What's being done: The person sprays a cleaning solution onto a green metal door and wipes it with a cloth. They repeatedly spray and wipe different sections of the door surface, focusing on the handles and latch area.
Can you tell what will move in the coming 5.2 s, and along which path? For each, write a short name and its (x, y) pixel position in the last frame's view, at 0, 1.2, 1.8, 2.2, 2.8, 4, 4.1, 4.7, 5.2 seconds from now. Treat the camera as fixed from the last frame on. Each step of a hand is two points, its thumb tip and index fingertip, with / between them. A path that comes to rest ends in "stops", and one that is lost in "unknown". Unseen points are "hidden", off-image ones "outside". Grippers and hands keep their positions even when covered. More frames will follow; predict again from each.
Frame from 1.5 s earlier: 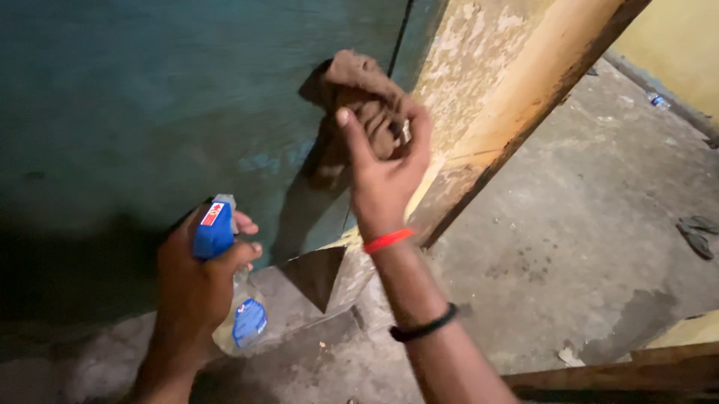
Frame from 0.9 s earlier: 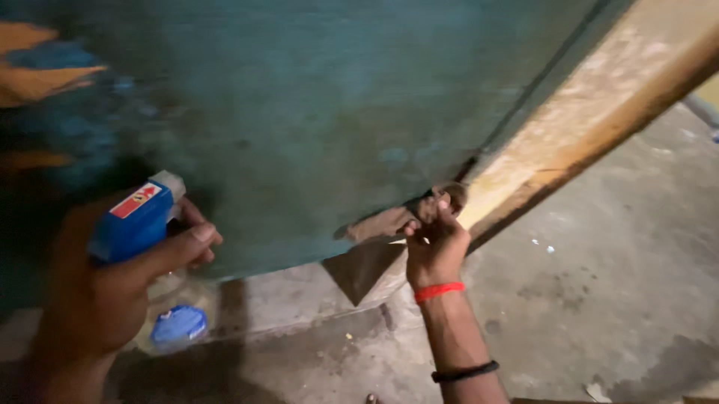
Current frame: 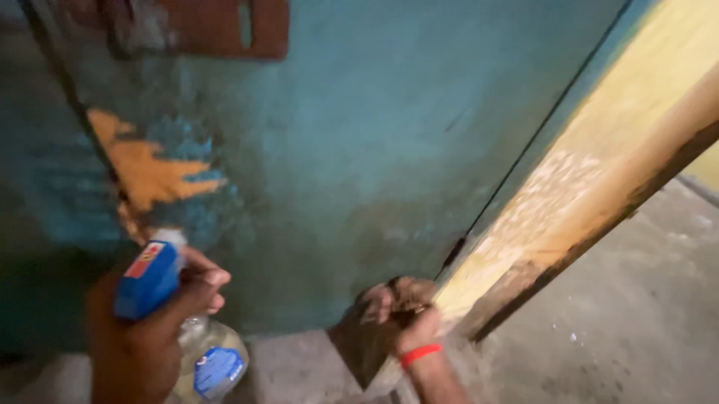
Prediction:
clear spray bottle with blue nozzle: (193, 331) hidden hidden hidden outside outside outside outside outside

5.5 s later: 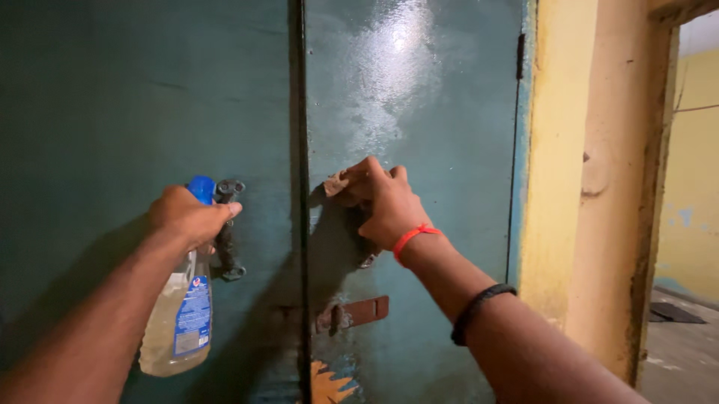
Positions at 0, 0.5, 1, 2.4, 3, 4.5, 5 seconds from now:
clear spray bottle with blue nozzle: (187, 286) (176, 281) (196, 287) (212, 278) (236, 210) (220, 5) (213, 19)
brown cloth: (346, 189) (350, 185) (355, 189) (333, 186) (331, 194) (300, 45) (309, 37)
left hand: (237, 207)/(209, 222) (237, 207)/(217, 219) (239, 209)/(213, 214) (250, 207)/(227, 218) (254, 211)/(228, 212) outside outside
right hand: (368, 230)/(363, 169) (368, 231)/(359, 171) (379, 225)/(367, 173) (354, 226)/(348, 177) (354, 219)/(346, 178) (316, 53)/(313, 38) (326, 49)/(316, 23)

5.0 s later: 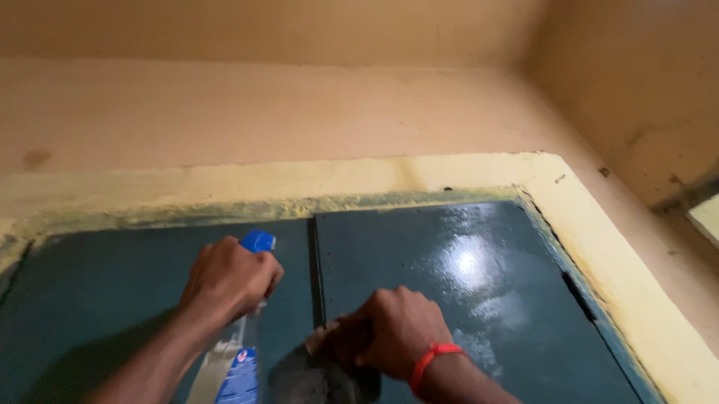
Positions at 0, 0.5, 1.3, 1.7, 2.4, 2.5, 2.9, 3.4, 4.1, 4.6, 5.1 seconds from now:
clear spray bottle with blue nozzle: (236, 342) outside outside outside (245, 390) (235, 398) (227, 401) (229, 385) outside outside outside
brown cloth: (340, 340) (372, 314) (372, 319) (368, 326) outside outside (312, 258) (321, 381) outside outside outside
left hand: (263, 278)/(261, 296) outside outside (258, 319)/(262, 323) (229, 320)/(241, 319) (231, 326)/(241, 320) (230, 319)/(241, 316) (227, 308)/(240, 311) outside outside outside
right hand: (361, 352)/(345, 321) (383, 313)/(373, 288) (382, 322)/(371, 290) (382, 330)/(366, 300) outside outside (321, 261)/(308, 248) outside/(312, 385) outside outside outside

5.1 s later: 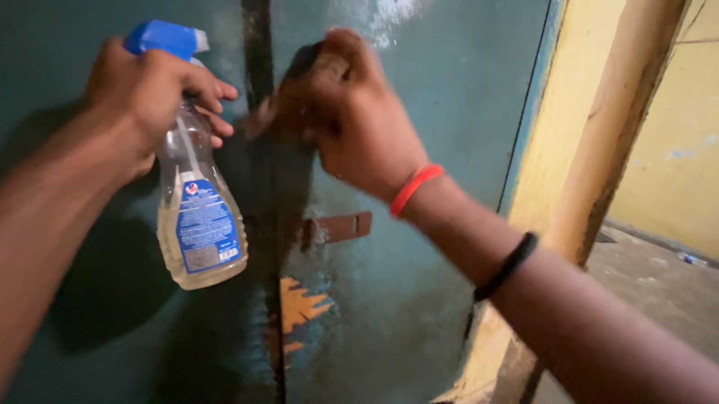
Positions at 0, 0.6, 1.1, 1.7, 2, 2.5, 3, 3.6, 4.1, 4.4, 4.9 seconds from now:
clear spray bottle with blue nozzle: (193, 180) (174, 196) (176, 196) (168, 207) (46, 182) (13, 167) outside outside (84, 353) (100, 352) outside
brown cloth: (301, 95) (290, 142) (345, 227) (334, 277) (304, 101) (144, 151) outside (75, 186) (191, 321) (203, 361) outside
left hand: (208, 95)/(215, 95) (221, 98)/(220, 114) (214, 107)/(211, 106) (205, 118)/(202, 121) (75, 81)/(88, 84) (40, 45)/(33, 54) outside outside/(12, 119) (93, 280)/(72, 258) (102, 280)/(58, 267) (198, 355)/(196, 333)
right hand: (319, 126)/(289, 90) (327, 157)/(305, 128) (369, 244)/(364, 214) (345, 290)/(338, 265) (300, 114)/(306, 73) (163, 198)/(124, 179) (64, 71)/outside (138, 221)/(63, 203) (193, 344)/(181, 315) (197, 371)/(188, 363) outside/(345, 380)

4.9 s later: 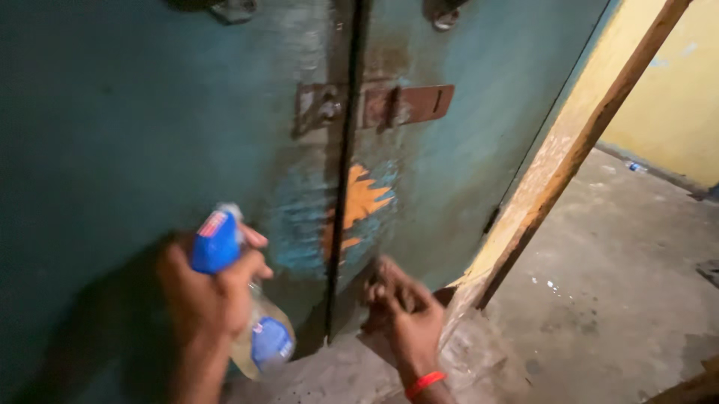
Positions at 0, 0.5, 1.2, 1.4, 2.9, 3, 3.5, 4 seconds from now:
clear spray bottle with blue nozzle: (253, 309) (340, 292) (411, 224) (415, 219) (514, 2) outside outside outside
brown cloth: (382, 297) (397, 260) (435, 179) (438, 180) (471, 153) (472, 154) (529, 7) outside
left hand: (253, 246)/(244, 224) (335, 252)/(332, 239) (418, 203)/(415, 193) (417, 194)/(410, 181) outside outside outside unknown
right hand: (378, 290)/(384, 268) (405, 267)/(398, 255) (436, 200)/(433, 173) (446, 202)/(436, 177) (479, 168)/(476, 131) (481, 166)/(480, 145) (540, 26)/(543, 2) outside

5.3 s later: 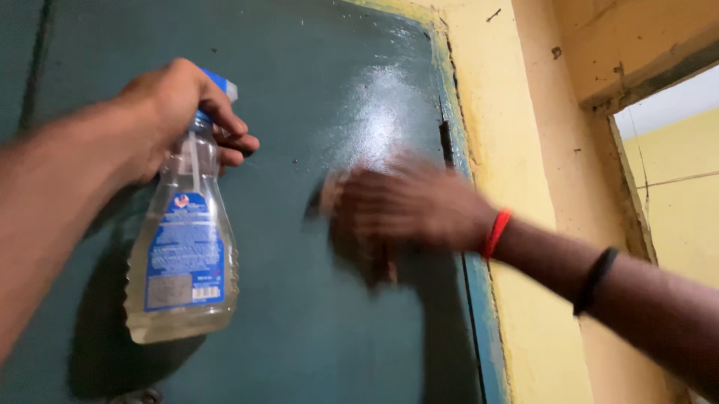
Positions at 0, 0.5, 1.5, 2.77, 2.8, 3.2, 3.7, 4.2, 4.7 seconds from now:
clear spray bottle with blue nozzle: (187, 224) (188, 223) (179, 228) (152, 179) (149, 178) (147, 176) (160, 175) (163, 178) (156, 181)
brown cloth: (357, 213) (327, 361) (342, 162) (347, 112) (355, 100) (307, 174) (307, 65) (349, 37) (320, 253)
left hand: (227, 118)/(235, 128) (221, 117)/(228, 127) (226, 120)/(232, 136) (213, 79)/(218, 94) (212, 79)/(217, 93) (210, 79)/(219, 96) (209, 75)/(220, 92) (211, 76)/(224, 94) (207, 78)/(220, 101)
right hand: (381, 236)/(341, 219) (377, 389)/(330, 366) (378, 163)/(347, 150) (388, 122)/(365, 104) (393, 111)/(373, 95) (354, 194)/(329, 175) (332, 86)/(316, 57) (371, 60)/(354, 23) (373, 261)/(346, 244)

